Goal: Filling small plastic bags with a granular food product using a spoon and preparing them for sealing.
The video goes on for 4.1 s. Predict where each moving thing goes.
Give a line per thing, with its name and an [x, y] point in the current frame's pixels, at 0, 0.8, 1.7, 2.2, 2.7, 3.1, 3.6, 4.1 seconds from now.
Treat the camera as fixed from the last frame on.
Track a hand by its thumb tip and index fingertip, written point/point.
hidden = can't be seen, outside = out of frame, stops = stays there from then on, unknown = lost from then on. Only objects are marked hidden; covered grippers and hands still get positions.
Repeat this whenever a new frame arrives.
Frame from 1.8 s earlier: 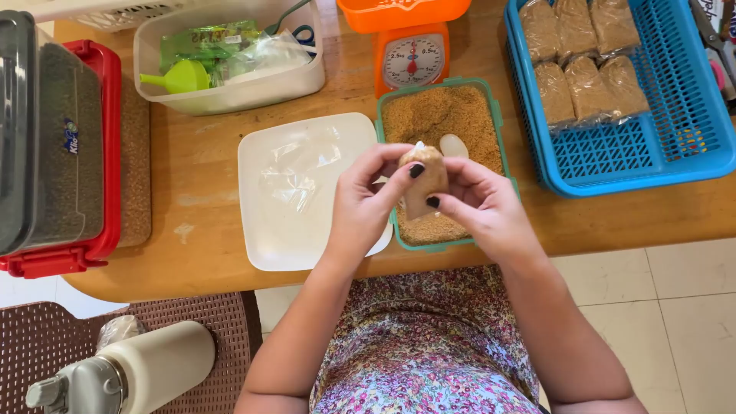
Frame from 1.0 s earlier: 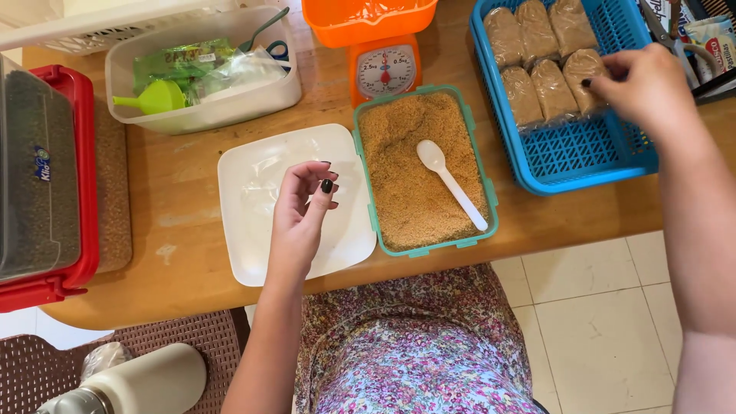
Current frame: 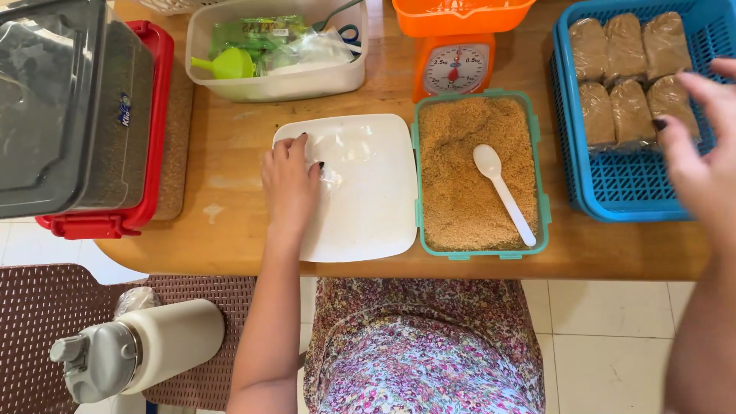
small clear plastic bag: [339, 161] [405, 120] [395, 175] [428, 188] [429, 181] [427, 192] [426, 180] [435, 189]
left hand: [312, 165]/[305, 139] [377, 155]/[379, 151] [330, 153]/[328, 142] [299, 162]/[340, 150] [281, 154]/[277, 142] [439, 204]/[427, 194] [425, 190]/[429, 187] [416, 184]/[419, 183]

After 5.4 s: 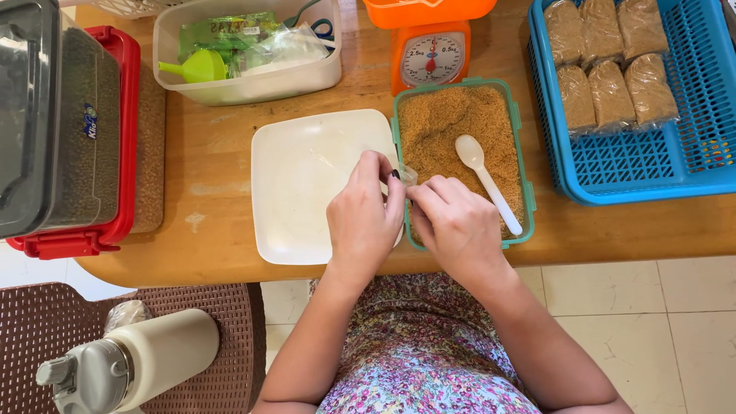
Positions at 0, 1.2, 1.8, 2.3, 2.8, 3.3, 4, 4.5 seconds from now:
small clear plastic bag: [404, 177] [404, 181] [423, 183] [418, 178] [406, 167] [409, 168] [416, 157] [414, 158]
white plastic spoon: [488, 183] [488, 183] [488, 183] [485, 177] [475, 175] [496, 167] [533, 138] [511, 91]
left hand: [389, 179]/[387, 173] [400, 185]/[397, 180] [415, 184]/[411, 179] [411, 172]/[410, 169] [392, 160]/[392, 158] [395, 159]/[396, 155] [403, 154]/[403, 155] [399, 150]/[400, 150]
right hand: [420, 198]/[410, 194] [432, 189]/[415, 188] [455, 182]/[445, 173] [491, 194]/[506, 191] [476, 190]/[495, 189] [504, 177]/[512, 168] [553, 149]/[550, 132] [541, 108]/[518, 93]

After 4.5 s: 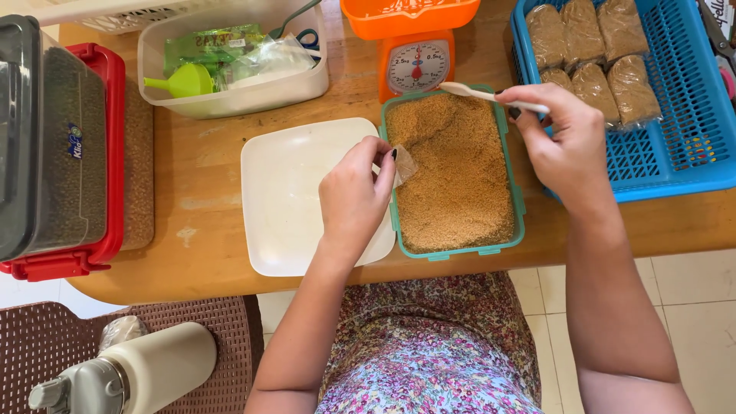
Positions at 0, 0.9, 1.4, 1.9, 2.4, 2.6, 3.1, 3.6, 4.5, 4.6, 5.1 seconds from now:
small clear plastic bag: [403, 166] [406, 165] [409, 165] [410, 163] [416, 168] [416, 171] [415, 176] [396, 173] [406, 168] stops
white plastic spoon: [495, 98] [523, 139] [477, 165] [493, 167] [494, 184] [491, 187] [470, 186] [443, 183] [482, 169] [492, 171] [498, 187]
left hand: [387, 158]/[388, 159] [391, 159]/[391, 160] [395, 156]/[395, 155] [397, 153]/[398, 152] [410, 156]/[409, 155] [413, 161]/[412, 158] [413, 167]/[413, 165] [384, 155]/[387, 152] [394, 157]/[395, 157] [397, 157]/[398, 156] [405, 157]/[406, 156]
right hand: [525, 113]/[502, 99] [542, 157]/[536, 138] [491, 189]/[489, 172] [506, 186]/[508, 169] [519, 199]/[523, 185] [514, 201]/[518, 187] [489, 200]/[486, 179] [469, 199]/[453, 186] [504, 188]/[495, 168] [513, 190]/[507, 171] [525, 200]/[524, 185]

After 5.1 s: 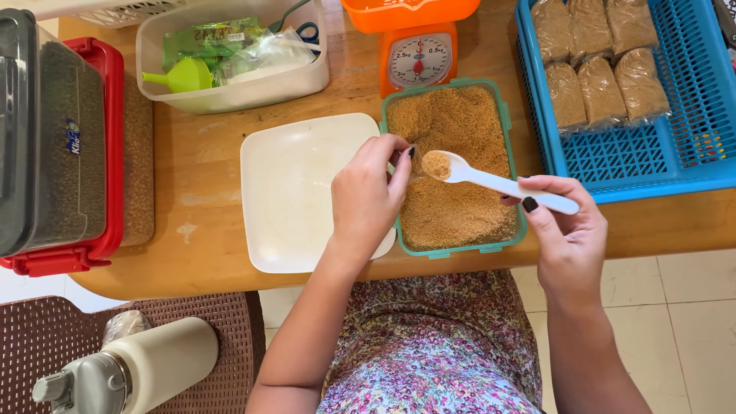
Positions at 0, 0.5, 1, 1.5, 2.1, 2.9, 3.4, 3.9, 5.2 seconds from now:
white plastic spoon: [499, 184] [461, 181] [478, 171] [461, 153] [469, 148] [492, 180] [443, 187] [490, 152] [502, 163]
left hand: [405, 153]/[406, 153] [410, 160]/[410, 158] [388, 150]/[391, 148] [385, 152]/[389, 151] [386, 153]/[390, 152] [401, 156]/[402, 156] [402, 157]/[404, 156] [387, 153]/[390, 152] [383, 158]/[386, 157]
right hand: [528, 197]/[526, 182] [484, 197]/[470, 179] [507, 197]/[491, 181] [477, 173]/[468, 157] [487, 171]/[480, 149] [522, 198]/[524, 182] [463, 198]/[452, 186] [521, 173]/[511, 160] [521, 182]/[517, 162]

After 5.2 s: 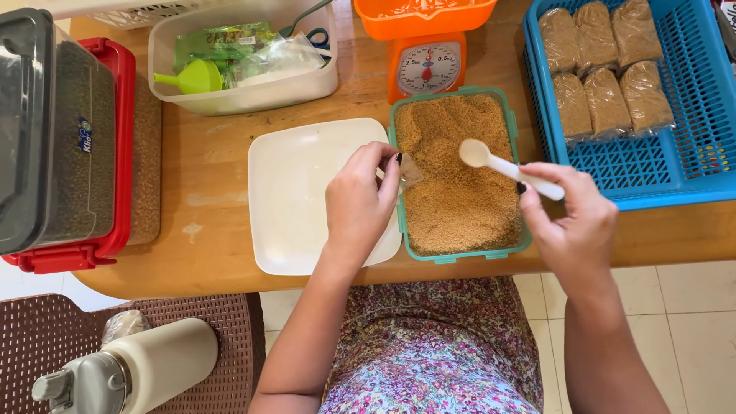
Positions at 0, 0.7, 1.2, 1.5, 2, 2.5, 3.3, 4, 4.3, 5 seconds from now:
white plastic spoon: [511, 170] [502, 167] [497, 187] [486, 187] [443, 193] [473, 181] [507, 188] [491, 171] [506, 179] [490, 190]
left hand: [393, 163]/[396, 162] [403, 158]/[406, 158] [408, 163]/[408, 162] [412, 163]/[414, 161] [397, 159]/[400, 157] [384, 157]/[387, 156] [392, 158]/[396, 157] [401, 160]/[404, 159] [407, 159]/[409, 158] [412, 165]/[413, 162]
right hand: [530, 189]/[526, 170] [516, 185]/[514, 167] [530, 200]/[527, 187] [507, 198]/[506, 183] [479, 215]/[452, 208] [494, 192]/[487, 180] [527, 204]/[519, 191] [506, 191]/[498, 171] [535, 194]/[533, 181] [519, 202]/[517, 190]

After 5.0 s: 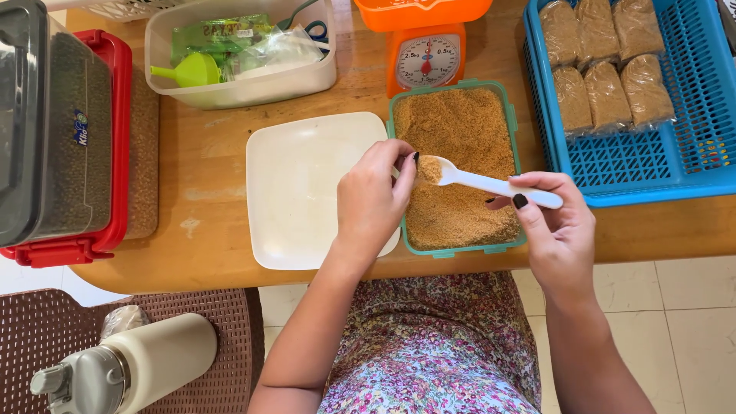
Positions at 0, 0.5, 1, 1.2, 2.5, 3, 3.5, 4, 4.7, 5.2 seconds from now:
white plastic spoon: [489, 184] [433, 184] [515, 178] [507, 188] [491, 189] [465, 188] [440, 183] [513, 167] [505, 169] [494, 189]
left hand: [410, 159]/[411, 156] [393, 151]/[396, 149] [395, 154]/[397, 155] [395, 154]/[397, 154] [407, 160]/[407, 160] [410, 162]/[410, 159] [388, 156]/[390, 154] [400, 157]/[401, 157] stops
right hand: [518, 196]/[516, 184] [457, 201]/[437, 190] [538, 201]/[531, 180] [530, 208]/[522, 190] [523, 203]/[515, 189] [487, 201]/[479, 185] [465, 202]/[447, 191] [534, 189]/[527, 170] [528, 183]/[523, 168] [531, 202]/[523, 187]

